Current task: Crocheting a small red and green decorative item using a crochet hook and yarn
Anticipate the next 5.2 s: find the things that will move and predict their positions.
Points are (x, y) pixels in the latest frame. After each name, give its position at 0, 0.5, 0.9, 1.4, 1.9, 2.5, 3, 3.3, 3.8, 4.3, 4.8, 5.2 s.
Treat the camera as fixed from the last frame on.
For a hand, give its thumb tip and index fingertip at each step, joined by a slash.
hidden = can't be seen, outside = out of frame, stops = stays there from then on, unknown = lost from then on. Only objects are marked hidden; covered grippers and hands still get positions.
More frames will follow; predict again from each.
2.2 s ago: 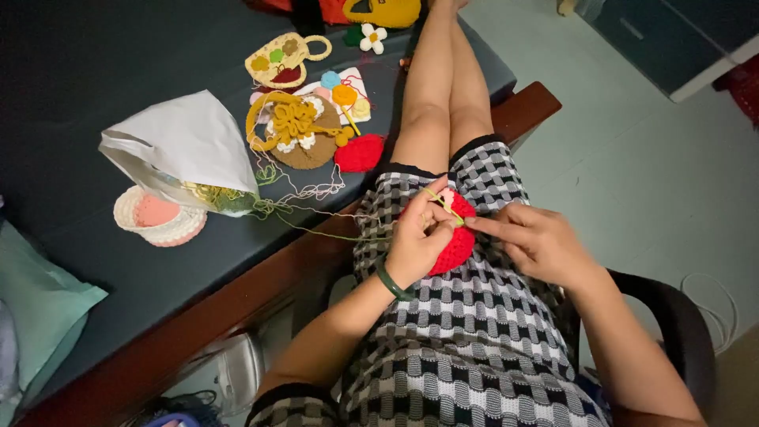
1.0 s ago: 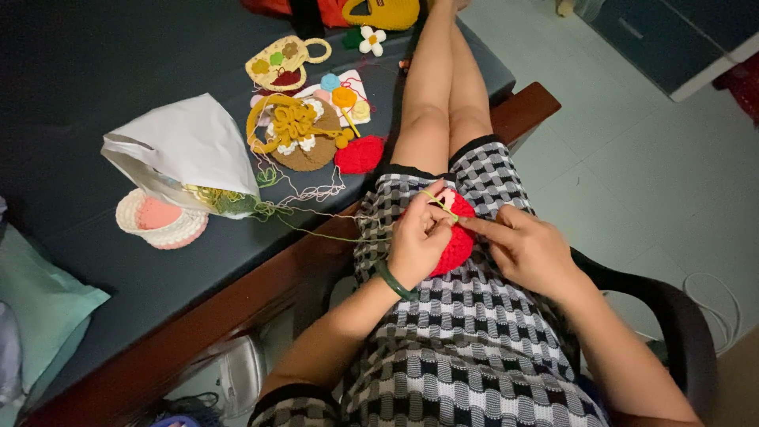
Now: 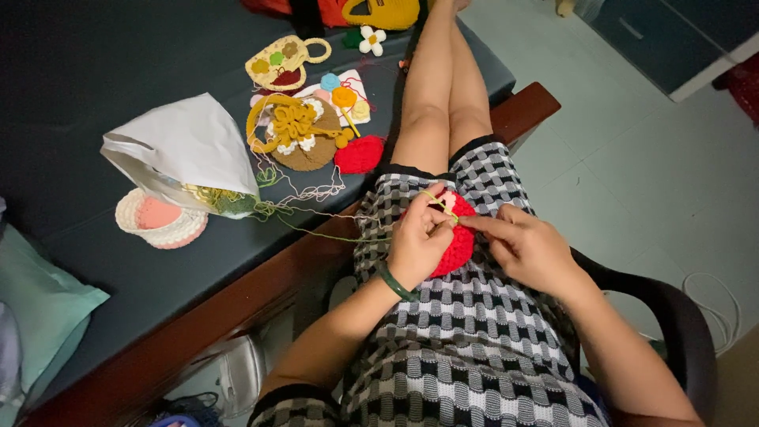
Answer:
yellow-handled crochet hook: (460, 221) (459, 219) (461, 221) (464, 220) (465, 222) (477, 227) (473, 222) (468, 221) (462, 223) (461, 217) (462, 215) (475, 221)
right hand: (496, 237)/(466, 221) (485, 239)/(464, 221) (486, 243)/(468, 224) (493, 241)/(470, 223) (492, 240)/(470, 221) (489, 238)/(471, 216) (482, 231)/(472, 207) (485, 231)/(470, 218) (499, 234)/(468, 223) (496, 236)/(468, 220) (492, 237)/(468, 218) (480, 228)/(472, 211)

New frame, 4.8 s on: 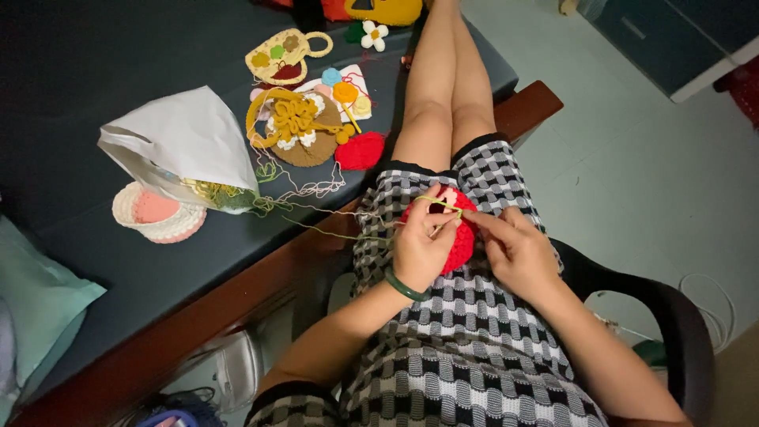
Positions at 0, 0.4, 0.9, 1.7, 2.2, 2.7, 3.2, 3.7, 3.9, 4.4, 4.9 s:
yellow-handled crochet hook: (464, 213) (477, 220) (472, 223) (482, 230) (479, 230) (476, 226) (489, 228) stops
left hand: (454, 224)/(438, 185) (459, 220)/(432, 178) (462, 223)/(435, 177) (458, 227)/(439, 175) (459, 230)/(448, 183) (463, 228)/(447, 179) (460, 229)/(449, 180) (462, 229)/(456, 183) (462, 231)/(456, 183) (463, 230)/(457, 186) (467, 232)/(463, 189)
right hand: (493, 236)/(469, 217) (481, 226)/(474, 209) (507, 240)/(479, 220) (495, 240)/(473, 222) (483, 236)/(467, 221) (478, 234)/(476, 215) (491, 234)/(489, 224) (497, 236)/(493, 232) (497, 235)/(491, 231) (499, 235)/(492, 231) (501, 239)/(480, 219)

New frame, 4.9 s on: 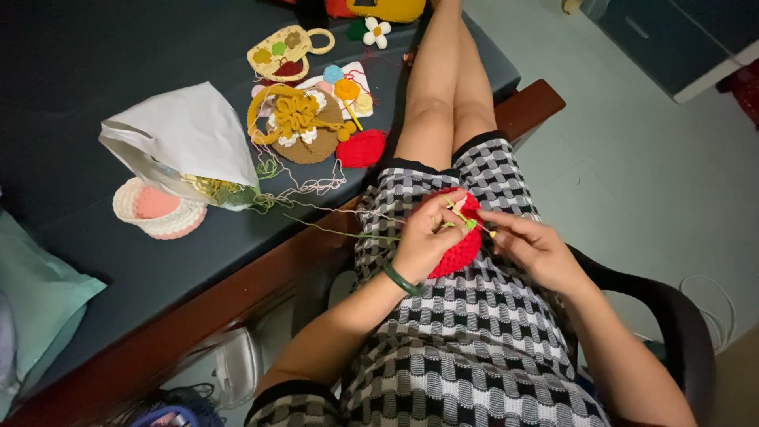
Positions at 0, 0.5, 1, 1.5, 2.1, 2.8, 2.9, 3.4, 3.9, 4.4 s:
left hand: (469, 231)/(465, 188) (469, 229)/(467, 189) (465, 226)/(459, 184) (463, 229)/(460, 186) (466, 240)/(474, 199) (471, 239)/(477, 204) (472, 242)/(478, 202) (473, 237)/(479, 203) (471, 230)/(483, 203) (465, 230)/(468, 198)
right hand: (503, 238)/(483, 218) (500, 240)/(481, 222) (480, 233)/(478, 214) (498, 236)/(488, 223) (509, 239)/(500, 235) (504, 240)/(483, 224) (504, 240)/(483, 225) (496, 236)/(479, 222) (491, 237)/(477, 215) (510, 234)/(486, 223)

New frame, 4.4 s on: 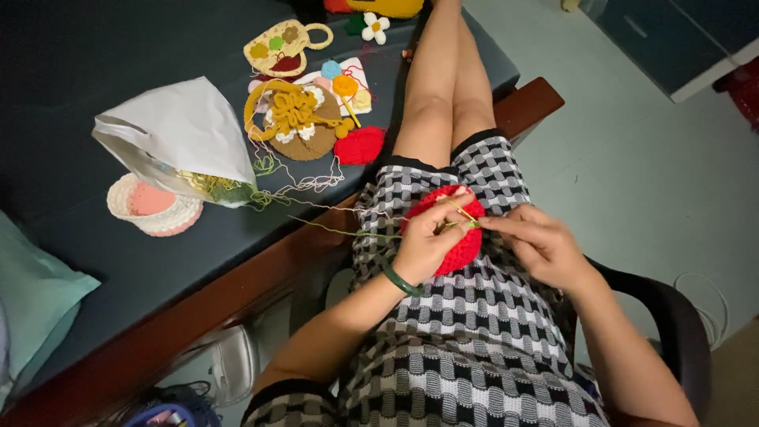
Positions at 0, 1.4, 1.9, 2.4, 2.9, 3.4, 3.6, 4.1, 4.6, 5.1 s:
red crochet piece with green yarn trim: (449, 232) (452, 235) (451, 231) (450, 232) (494, 228) (495, 233) (487, 231) (453, 229) stops
yellow-handled crochet hook: (483, 224) (485, 225) (483, 227) (488, 233) (540, 243) (539, 240) (529, 236) (484, 218) (484, 217) (492, 224)
left hand: (465, 229)/(469, 196) (469, 226)/(461, 195) (466, 225)/(466, 206) (461, 226)/(467, 202) (523, 229)/(525, 208) (526, 237)/(527, 217) (515, 233)/(513, 229) (472, 218)/(464, 187) (469, 221)/(458, 187) (470, 218)/(465, 188)
right hand: (511, 233)/(486, 222) (490, 231)/(480, 215) (508, 240)/(484, 222) (501, 242)/(483, 226) (553, 253)/(530, 232) (549, 253)/(532, 226) (536, 246)/(519, 227) (486, 221)/(486, 207) (497, 228)/(489, 219) (502, 232)/(493, 222)

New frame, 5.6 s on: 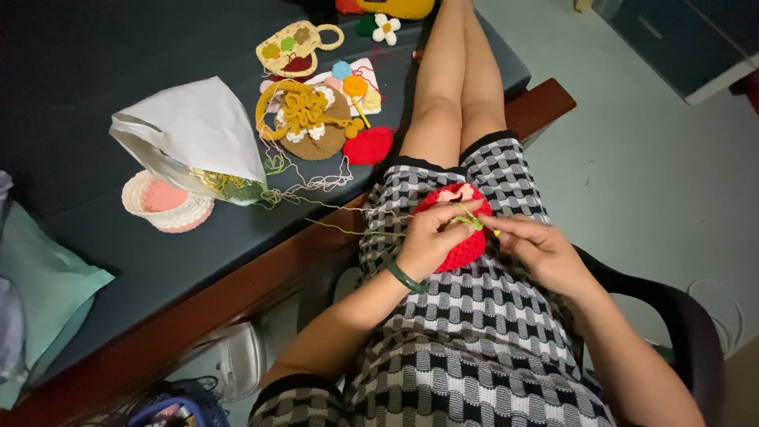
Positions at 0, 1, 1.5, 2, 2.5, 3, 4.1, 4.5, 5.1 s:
yellow-handled crochet hook: (495, 230) (491, 218) (507, 232) (500, 230) (499, 236) (494, 222) (481, 220) (485, 216) (492, 230)
left hand: (477, 232)/(481, 212) (469, 225)/(472, 199) (470, 241)/(494, 215) (472, 238)/(491, 205) (472, 227)/(484, 201) (473, 223)/(483, 209) stops
right hand: (505, 239)/(483, 221) (509, 233)/(497, 220) (521, 238)/(510, 236) (511, 238)/(489, 219) (502, 233)/(487, 208) (521, 233)/(498, 218) (511, 239)/(488, 223) (498, 230)/(486, 223) (527, 245)/(498, 227)

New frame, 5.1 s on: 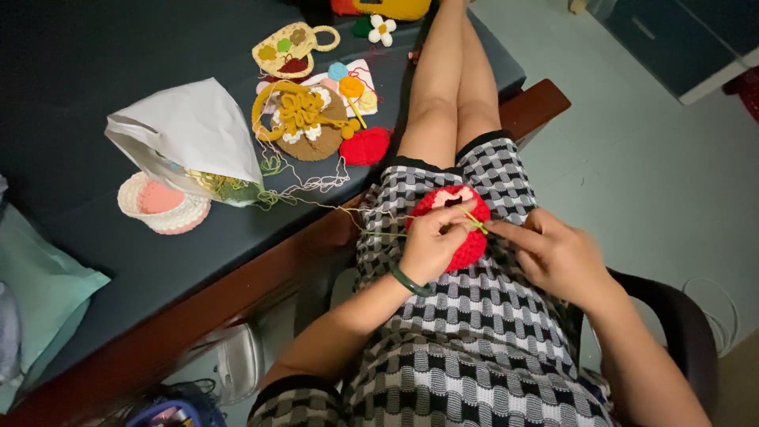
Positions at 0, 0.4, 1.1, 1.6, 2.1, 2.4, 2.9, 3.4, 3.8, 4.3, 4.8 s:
left hand: (467, 227)/(477, 210) (475, 227)/(476, 208) (476, 227)/(474, 214) (460, 232)/(471, 206) (465, 222)/(458, 187) (466, 222)/(468, 191) (464, 221)/(457, 186) (463, 221)/(460, 188) (464, 222)/(466, 187) (467, 227)/(472, 194) (464, 222)/(463, 187)
right hand: (522, 244)/(493, 226) (509, 240)/(489, 222) (499, 232)/(481, 216) (488, 233)/(471, 217) (480, 224)/(474, 207) (484, 224)/(477, 211) (490, 231)/(487, 221) (500, 235)/(494, 227) (503, 238)/(497, 228) (503, 238)/(485, 218) (483, 229)/(481, 212)

